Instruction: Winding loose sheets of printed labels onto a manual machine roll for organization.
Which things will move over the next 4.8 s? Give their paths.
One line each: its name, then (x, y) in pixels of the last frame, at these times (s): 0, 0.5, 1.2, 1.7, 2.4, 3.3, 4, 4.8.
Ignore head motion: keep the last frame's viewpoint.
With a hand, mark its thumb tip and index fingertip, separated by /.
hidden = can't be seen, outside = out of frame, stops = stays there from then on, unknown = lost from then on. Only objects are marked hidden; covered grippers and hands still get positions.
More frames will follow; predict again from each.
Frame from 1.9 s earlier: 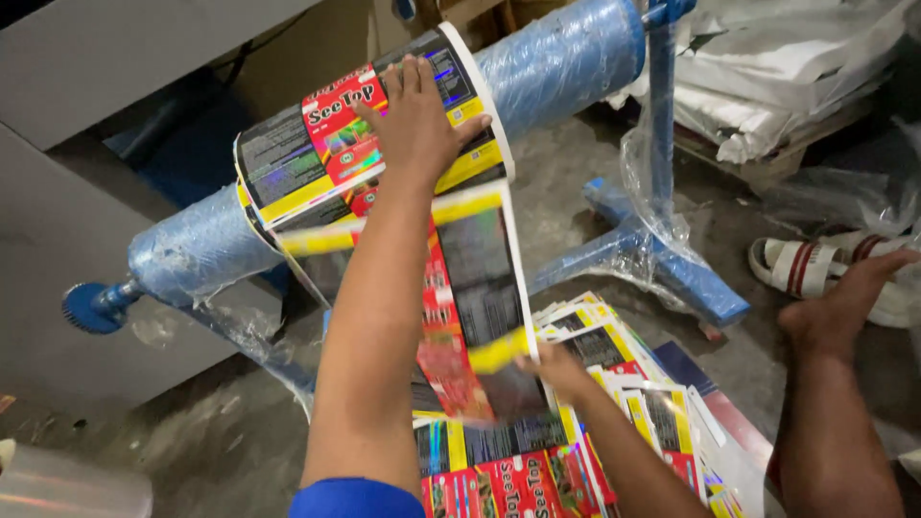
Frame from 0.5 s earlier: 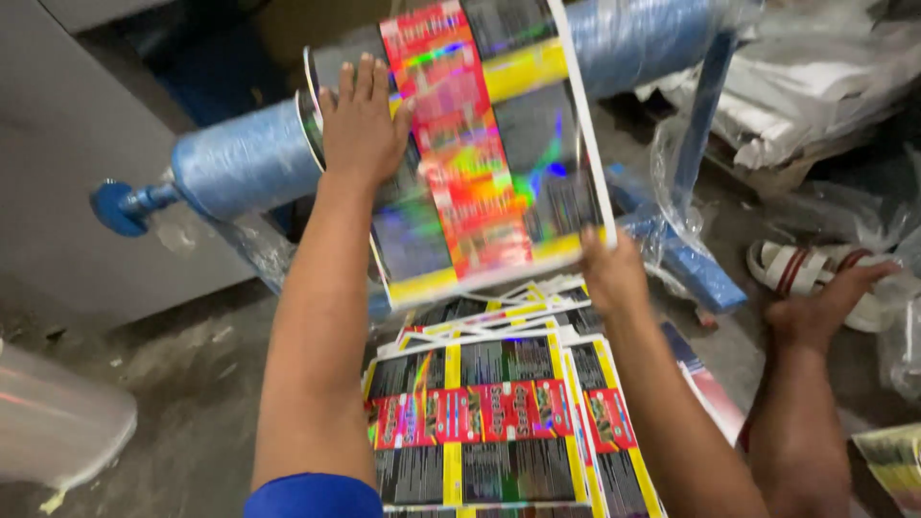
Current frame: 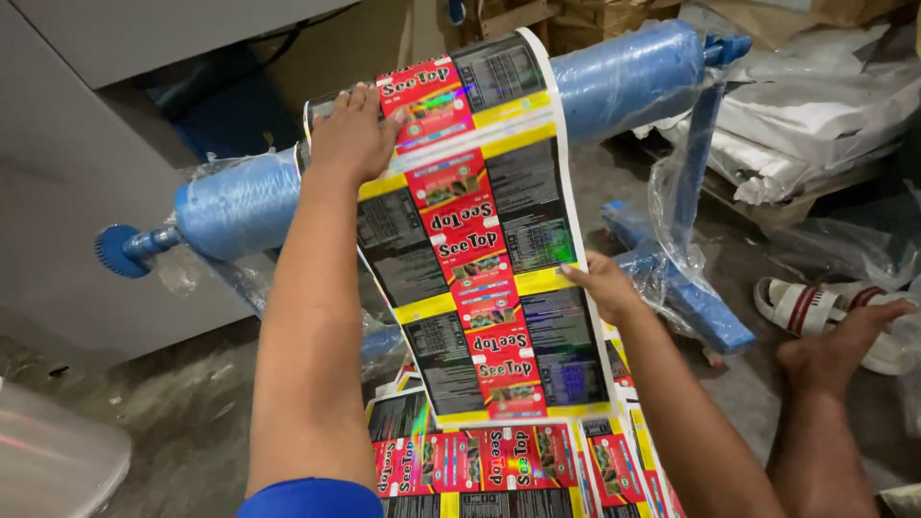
SeeTop label sheet: (482, 288) (497, 344) (493, 418) (507, 476) (507, 476) (507, 476) (507, 476) hidden
SeeTop label sheet: (429, 101) (423, 100) (425, 109) (425, 109) (452, 156) (506, 325) (489, 283) (524, 445)
left hand: (400, 117)/(370, 84) (410, 124)/(369, 85) (429, 164)/(373, 92) (374, 141)/(343, 107) (401, 141)/(371, 102) (402, 113)/(370, 80) (547, 114)/(491, 42) (415, 97)/(371, 70)
right hand: (563, 272)/(558, 268) (615, 307)/(601, 299) (583, 400)/(581, 400) (558, 201)/(543, 194) (578, 246)/(576, 241) (623, 280)/(610, 272) (571, 304)/(561, 299) (552, 387)/(546, 374)

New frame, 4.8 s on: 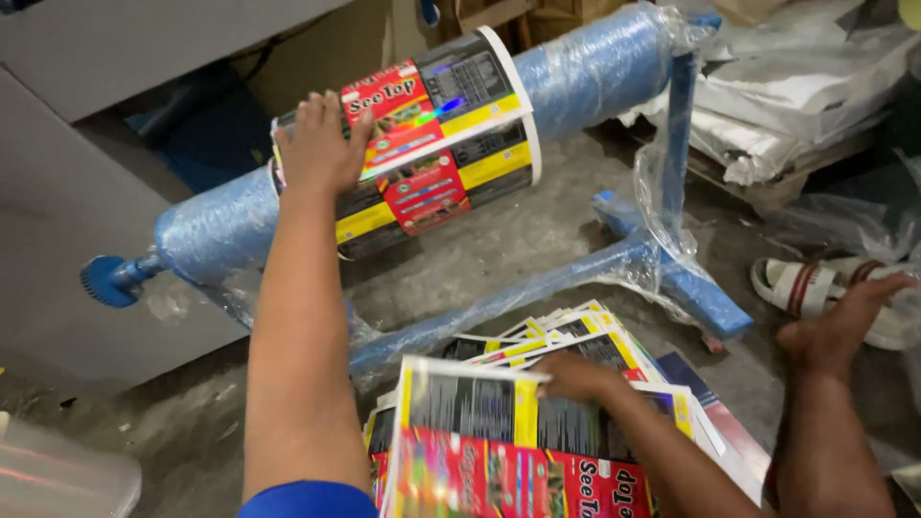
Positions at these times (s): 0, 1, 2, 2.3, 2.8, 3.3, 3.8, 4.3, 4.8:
SeeTop label sheet: (511, 460) (492, 468) hidden hidden hidden hidden hidden hidden hidden
SeeTop label sheet: (391, 112) (427, 225) (512, 410) (505, 451) (500, 475) (500, 475) (500, 475) hidden hidden
SeeTop label sheet: hidden hidden (401, 115) (401, 115) (409, 143) (430, 235) (455, 310) (476, 405) (418, 507)
SeeTop label sheet: hidden hidden hidden hidden hidden hidden (394, 105) (392, 99) (393, 127)
left hand: (376, 113)/(332, 88) (368, 137)/(337, 109) (377, 133)/(344, 96) (378, 141)/(351, 102) (393, 193)/(369, 163) (362, 141)/(329, 109) (361, 137)/(328, 103) (366, 133)/(333, 96) (372, 181)/(340, 146)
right hand: (540, 397)/(535, 383) (586, 323)/(584, 322) (614, 363)/(606, 352) (548, 398)/(545, 388) (542, 168)/(533, 164) (593, 327)/(589, 318) (565, 303)/(557, 296) (574, 380)/(560, 370) (525, 196)/(509, 197)

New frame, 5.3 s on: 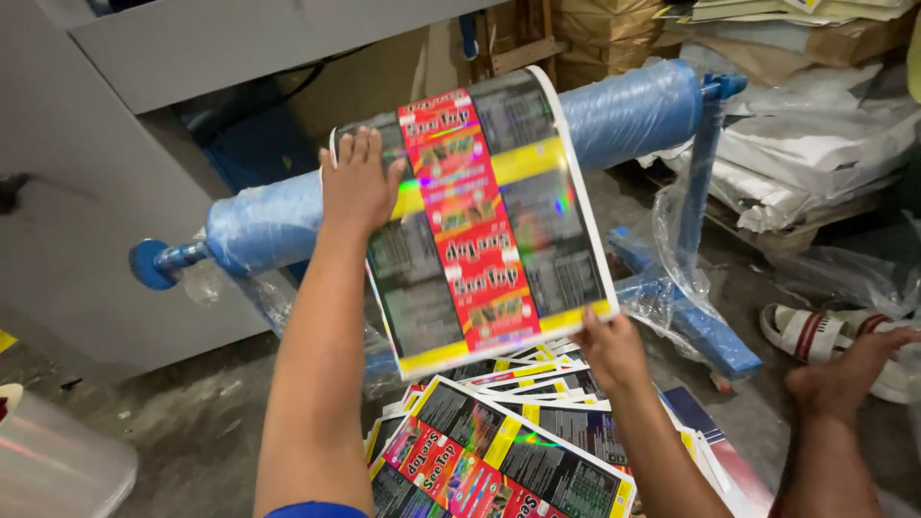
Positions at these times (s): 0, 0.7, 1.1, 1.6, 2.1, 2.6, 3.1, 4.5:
blue roller with wound label roll: (449, 170) (447, 170) (450, 159) (450, 159) (435, 156) (423, 154) (431, 182) (446, 168)
SeeTop label sheet: (463, 209) (497, 318) (480, 396) (564, 486) (564, 486) (564, 486) (564, 486) hidden
SeeTop label sheet: hidden (441, 123) (445, 120) (445, 120) (506, 198) (444, 260) (485, 331) (501, 492)
right hand: (589, 312)/(586, 311) (598, 333)/(587, 328) (573, 409)/(570, 404) (550, 359)/(543, 349) (598, 230)/(597, 228) (585, 379)/(583, 366) (565, 333)/(561, 332) (502, 358)/(505, 339)

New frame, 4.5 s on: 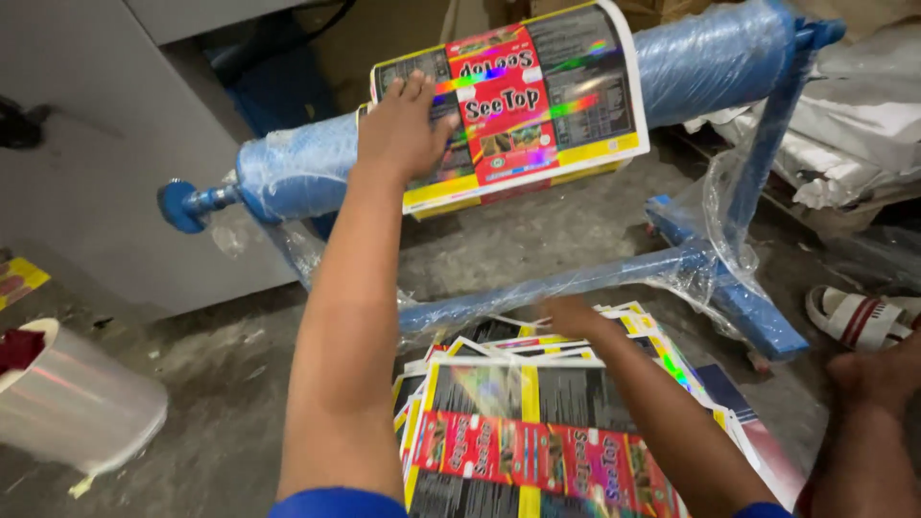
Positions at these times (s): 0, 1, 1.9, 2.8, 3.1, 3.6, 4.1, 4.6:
blue roller with wound label roll: (501, 118) (494, 118) (480, 106) (490, 101) (494, 103) (494, 103) (495, 108) (483, 124)
SeeTop label sheet: (504, 108) (545, 276) (642, 280) (553, 269) (507, 339) (555, 450) stops
SeeTop label sheet: hidden hidden (492, 55) (499, 57) (496, 61) (496, 61) (505, 115) (524, 248)
left hand: (455, 124)/(427, 79) (457, 103)/(430, 63) (535, 53)/(506, 47) (611, 81)/(563, 11) (606, 71)/outside (463, 72)/(430, 52) (477, 104)/(450, 67) (475, 94)/(449, 57)
right hand: (537, 326)/(541, 307) (631, 308)/(618, 289) (696, 314)/(672, 293) (599, 306)/(588, 303) (572, 377)/(573, 361) (533, 348)/(531, 334) (618, 171)/(616, 169) (641, 342)/(628, 316)

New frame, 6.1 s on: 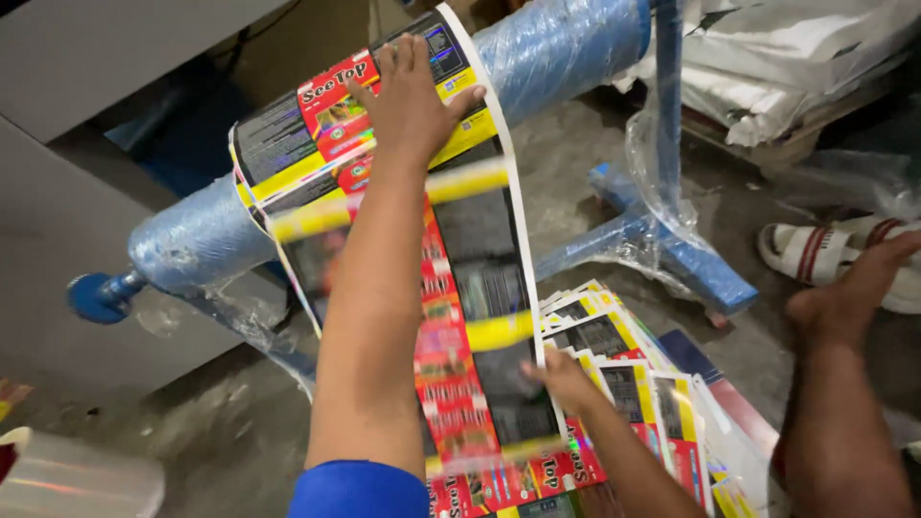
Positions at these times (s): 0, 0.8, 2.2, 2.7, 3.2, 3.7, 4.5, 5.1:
blue roller with wound label roll: (363, 137) (366, 136) (378, 135) (369, 148) (363, 121) (386, 139) (381, 141) (378, 138)
SeeTop label sheet: (443, 338) (521, 455) (521, 455) (521, 455) (521, 455) hidden hidden hidden
SeeTop label sheet: (345, 108) (288, 146) (416, 331) (465, 324) (442, 304) (504, 453) (477, 467) (477, 467)
SeeTop label sheet: hidden hidden (363, 77) (346, 102) (341, 95) (369, 104) (408, 193) (408, 260)
left hand: (482, 92)/(412, 33) (347, 138)/(315, 118) (364, 92)/(349, 88) (480, 94)/(408, 35) (485, 85)/(403, 30) (343, 107)/(299, 87) (355, 128)/(314, 95) (400, 129)/(353, 96)
right hand: (529, 364)/(525, 346) (504, 164)/(481, 167) (630, 269)/(609, 255) (569, 319)/(558, 315) (535, 340)/(535, 336) (529, 384)/(519, 363) (561, 290)/(562, 282) (506, 329)/(498, 315)

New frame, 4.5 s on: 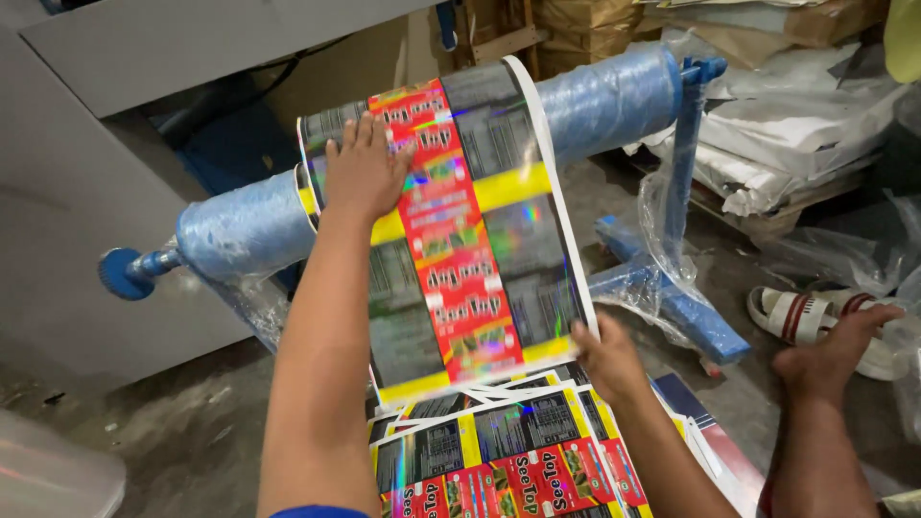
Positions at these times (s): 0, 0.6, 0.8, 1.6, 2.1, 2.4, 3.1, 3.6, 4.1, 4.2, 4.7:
SeeTop label sheet: (443, 216) (427, 281) (455, 320) (470, 372) (508, 488) (508, 488) (508, 488) (508, 488) (508, 488) (508, 488) hidden
SeeTop label sheet: hidden (431, 133) (430, 155) (428, 134) (435, 163) (443, 189) (488, 317) (509, 363) (476, 321) (476, 316) (509, 462)
left hand: (409, 150)/(375, 117) (457, 155)/(416, 121) (472, 199)/(424, 129) (462, 159)/(404, 84) (467, 184)/(411, 113) (462, 186)/(422, 146) (433, 153)/(385, 107) (452, 132)/(408, 111) (539, 153)/(479, 79) (540, 152)/(481, 79) (504, 128)/(459, 86)
right hand: (576, 326)/(575, 319) (518, 359)/(510, 344) (550, 376)/(544, 372) (579, 402)/(574, 405) (529, 312)/(528, 318) (561, 238)/(557, 238) (572, 347)/(564, 330) (630, 379)/(614, 352) (564, 350)/(557, 348) (561, 350)/(554, 347) (575, 436)/(565, 415)

